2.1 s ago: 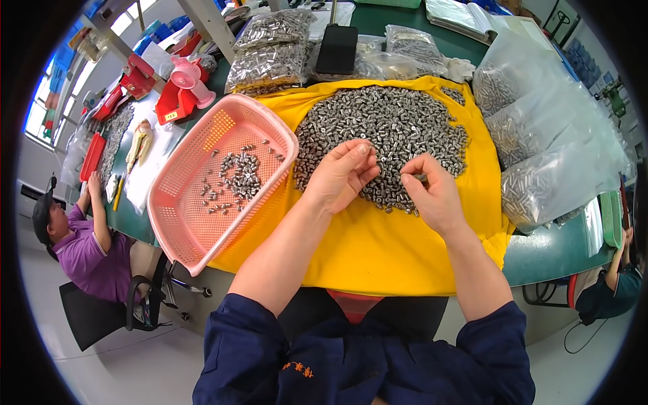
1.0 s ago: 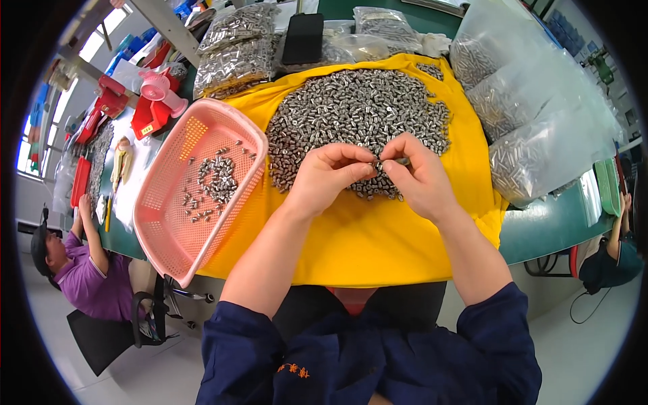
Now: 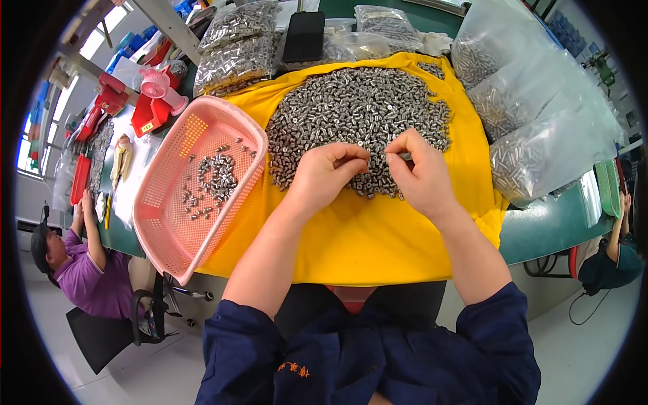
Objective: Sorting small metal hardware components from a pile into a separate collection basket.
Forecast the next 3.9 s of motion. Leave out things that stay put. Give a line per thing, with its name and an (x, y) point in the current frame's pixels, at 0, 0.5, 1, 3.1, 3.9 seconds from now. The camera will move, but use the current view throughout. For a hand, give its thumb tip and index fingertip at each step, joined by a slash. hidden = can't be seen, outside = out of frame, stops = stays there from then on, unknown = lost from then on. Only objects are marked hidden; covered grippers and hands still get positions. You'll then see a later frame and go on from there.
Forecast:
small steel sleeve: hidden (367, 151) (374, 160) (354, 139) (371, 155)
left hand: (357, 161)/(365, 154) (355, 150)/(362, 144) (363, 159)/(368, 153) (347, 143)/(353, 131) (361, 154)/(372, 144)
right hand: (394, 156)/(395, 152) (389, 161)/(389, 157) (388, 165)/(388, 160) (415, 151)/(413, 146) (386, 157)/(387, 152)

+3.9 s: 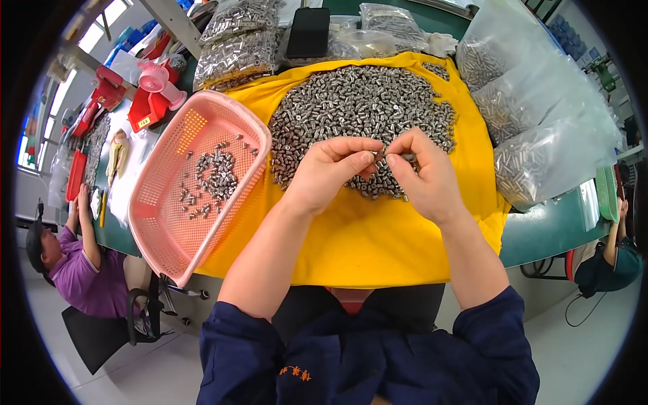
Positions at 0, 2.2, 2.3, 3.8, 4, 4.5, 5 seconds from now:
thin metal pin: (384, 155) (400, 136) (400, 135) (378, 149) (378, 154) (375, 159) (377, 151)
left hand: (368, 155)/(378, 145) (288, 145)/(288, 131) (258, 145)/(256, 129) (354, 152)/(359, 142) (359, 156)/(366, 148) (364, 160)/(370, 152) (351, 148)/(353, 141)
right hand: (393, 158)/(394, 153) (398, 144)/(401, 144) (404, 141)/(406, 141) (388, 155)/(389, 151) (388, 157)/(389, 153) (384, 165)/(387, 162) (393, 158)/(394, 153)

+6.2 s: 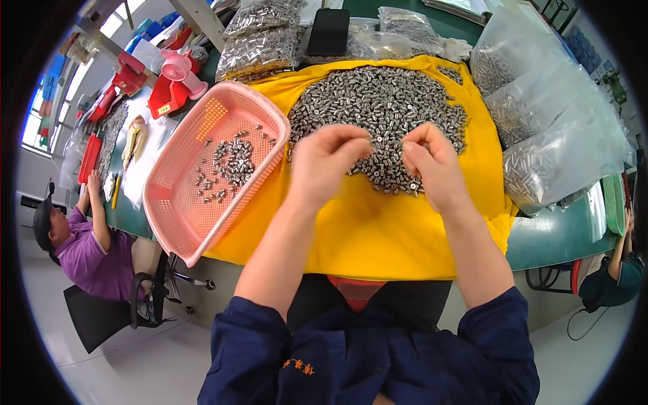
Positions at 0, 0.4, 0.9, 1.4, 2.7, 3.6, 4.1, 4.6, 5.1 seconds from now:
small steel sleeve: hidden hidden hidden (377, 133) (378, 141) (389, 152) hidden hidden hidden
left hand: (364, 144)/(364, 135) (322, 153)/(320, 135) (354, 139)/(350, 133) (369, 126)/(376, 132) (369, 148)/(376, 137) (381, 152)/(384, 145) (267, 129)/(263, 117) (332, 164)/(335, 148) (335, 162)/(334, 153)
right hand: (406, 146)/(405, 147) (409, 141)/(410, 141) (407, 143)/(407, 142) (403, 146)/(403, 144) (407, 149)/(408, 145) (402, 157)/(403, 153) (411, 135)/(410, 134) stops

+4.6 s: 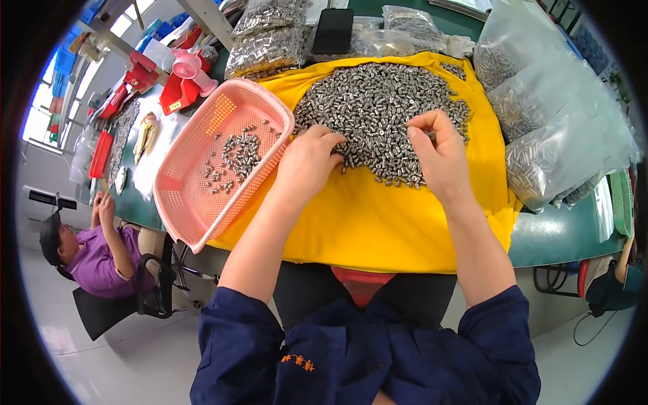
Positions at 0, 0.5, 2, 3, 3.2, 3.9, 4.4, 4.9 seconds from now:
thin metal pin: (404, 125) (405, 124) (400, 142) (400, 144) (405, 144) (402, 144) (394, 144) (386, 144)
small steel sleeve: hidden hidden (393, 144) (397, 143) (401, 145) (397, 146) (388, 145) (380, 144)
left hand: (338, 156)/(341, 141) (342, 154)/(341, 145) (382, 145)/(387, 136) (389, 149)/(394, 144) (395, 149)/(397, 142) (393, 152)/(392, 145) (387, 152)/(389, 144) (372, 141)/(378, 133)
right hand: (412, 129)/(412, 128) (411, 130)/(411, 128) (407, 144)/(408, 141) (407, 147)/(407, 145) (413, 146)/(411, 144) (408, 145)/(408, 143) (402, 148)/(403, 146) (406, 139)/(407, 136)

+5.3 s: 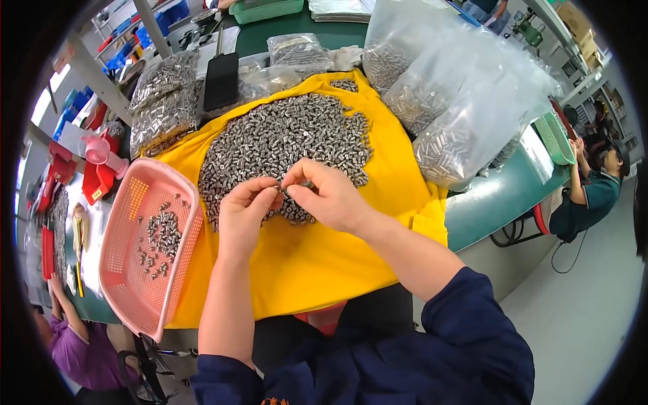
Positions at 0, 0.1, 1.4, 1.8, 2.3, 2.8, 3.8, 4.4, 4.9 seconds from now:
thin metal pin: (282, 187) (284, 186) (308, 170) (313, 167) (308, 168) (299, 176) (294, 188) (302, 182) (294, 189)
small steel sleeve: (278, 187) (280, 186) (302, 171) (302, 174) (299, 174) (289, 183) (294, 189) (302, 182) (293, 190)
left hand: (270, 188)/(274, 178) (274, 188)/(277, 180) (297, 175)/(301, 167) (298, 177)/(300, 174) (298, 180)/(298, 176) (281, 187)/(282, 177) (287, 194)/(288, 184) (292, 188)/(292, 182) (284, 196)/(281, 185)
right hand: (293, 191)/(291, 185) (292, 190)/(288, 186) (313, 170)/(311, 168) (317, 169)/(316, 167) (315, 170)/(312, 166) (308, 177)/(307, 174) (303, 191)/(303, 185) (308, 183)/(307, 179) (304, 190)/(305, 185)

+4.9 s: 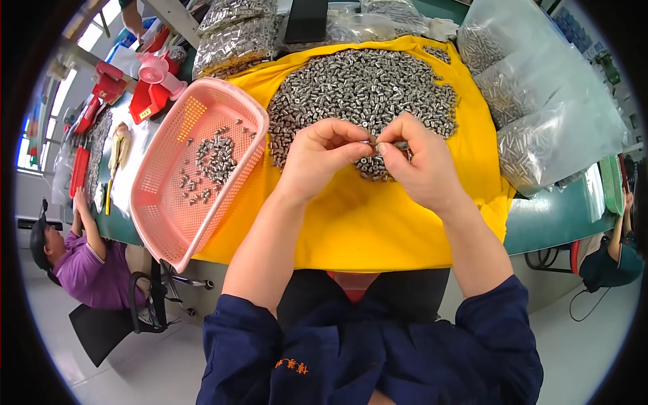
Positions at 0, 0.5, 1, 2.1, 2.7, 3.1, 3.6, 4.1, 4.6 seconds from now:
thin metal pin: (377, 143) (374, 146) (377, 138) (388, 119) (388, 124) (379, 131) (378, 134) (378, 137) (377, 143)
small steel sleeve: hidden hidden hidden hidden hidden (366, 130) (362, 129) (372, 138) (375, 144)
left hand: (360, 148)/(361, 136) (365, 150)/(365, 141) (370, 142)/(372, 135) (341, 145)/(341, 132) (359, 136)/(358, 127) (361, 134)/(362, 124) (358, 132)/(367, 121) (365, 141)/(372, 130) (366, 147)/(369, 136)
right hand: (387, 147)/(388, 142) (385, 151)/(386, 147) (385, 143)/(385, 137) (401, 121)/(403, 118) (396, 125)/(398, 122) (391, 136)/(391, 131) (391, 138)/(390, 133) (390, 139)/(389, 136) (385, 148)/(390, 143)

